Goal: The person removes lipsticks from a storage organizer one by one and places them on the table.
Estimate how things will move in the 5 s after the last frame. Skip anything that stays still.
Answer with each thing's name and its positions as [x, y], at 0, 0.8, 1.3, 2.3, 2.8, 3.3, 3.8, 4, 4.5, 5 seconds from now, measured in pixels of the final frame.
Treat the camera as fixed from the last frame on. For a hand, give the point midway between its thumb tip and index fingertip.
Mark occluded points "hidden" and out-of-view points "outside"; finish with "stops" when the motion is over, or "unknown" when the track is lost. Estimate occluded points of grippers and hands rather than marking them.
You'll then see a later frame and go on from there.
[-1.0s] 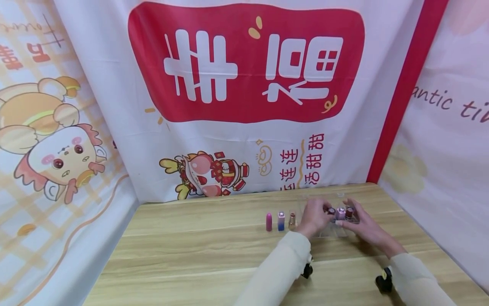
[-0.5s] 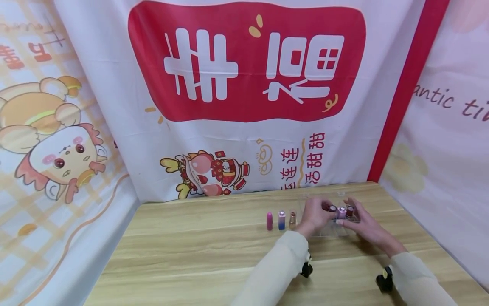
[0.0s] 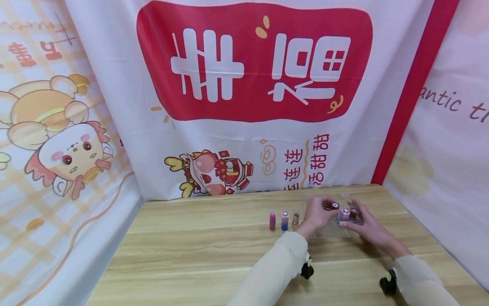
dark red and gold lipstick: [334, 210] [329, 205] [326, 205] [320, 208] [318, 209] [315, 211] [311, 212] [309, 212] [304, 213] [299, 213]
left hand: [335, 207] [330, 201] [327, 202] [320, 204] [319, 206] [316, 207] [311, 207] [309, 207] [304, 209] [299, 210]

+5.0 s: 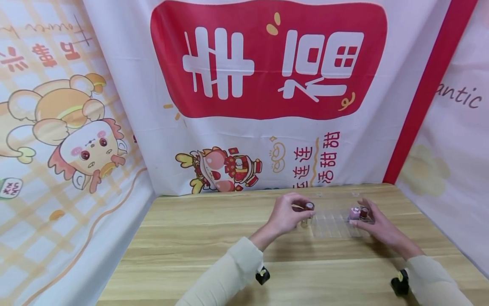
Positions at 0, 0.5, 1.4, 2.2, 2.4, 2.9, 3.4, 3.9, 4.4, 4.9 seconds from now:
dark red and gold lipstick: [309, 211] [302, 212] [283, 215] [272, 215] [271, 215] stops
left hand: [309, 208] [301, 209] [284, 210] [272, 211] [271, 210] [269, 212] [269, 213] [270, 215] [267, 212] [261, 214]

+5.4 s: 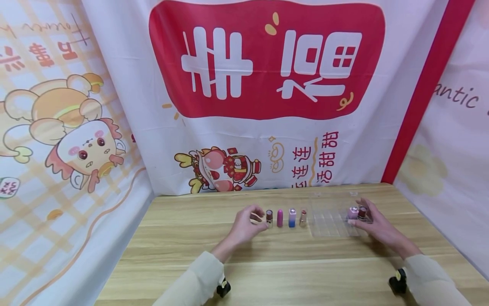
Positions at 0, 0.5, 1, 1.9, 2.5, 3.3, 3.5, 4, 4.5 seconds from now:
left hand: [263, 220] [270, 225] [280, 226] [303, 219] [317, 213] [337, 207] [342, 207] [346, 206] [350, 210]

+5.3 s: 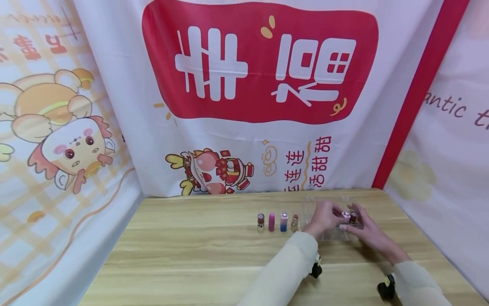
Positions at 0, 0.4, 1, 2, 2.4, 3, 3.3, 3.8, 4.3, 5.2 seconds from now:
pink and blue gradient lipstick: [345, 218] [344, 215] [339, 209] [323, 213] [319, 215] [313, 218] [310, 218] [302, 220] [290, 220] [264, 219]
left hand: [342, 218] [343, 213] [340, 204] [324, 208] [320, 208] [314, 211] [310, 211] [301, 213] [290, 214] [264, 213]

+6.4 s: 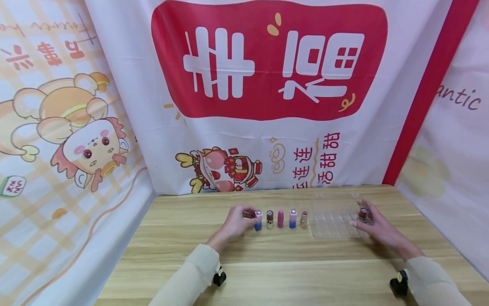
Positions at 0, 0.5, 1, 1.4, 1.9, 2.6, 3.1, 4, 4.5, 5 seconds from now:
left hand: [257, 216] [255, 216] [249, 211] [247, 209] [250, 212] [267, 221] [282, 220] [305, 215] [314, 211] [324, 208]

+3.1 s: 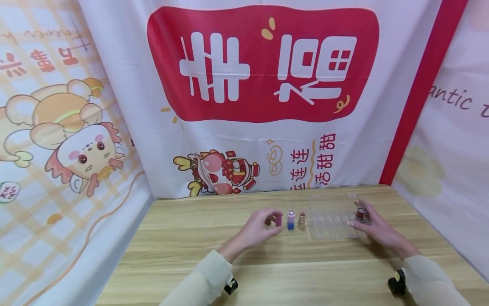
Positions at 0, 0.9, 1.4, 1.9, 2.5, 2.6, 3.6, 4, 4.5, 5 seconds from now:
left hand: [279, 222] [302, 216] [311, 212] [321, 208] [330, 207] [333, 207] [348, 205] [349, 206] [355, 207] [358, 211]

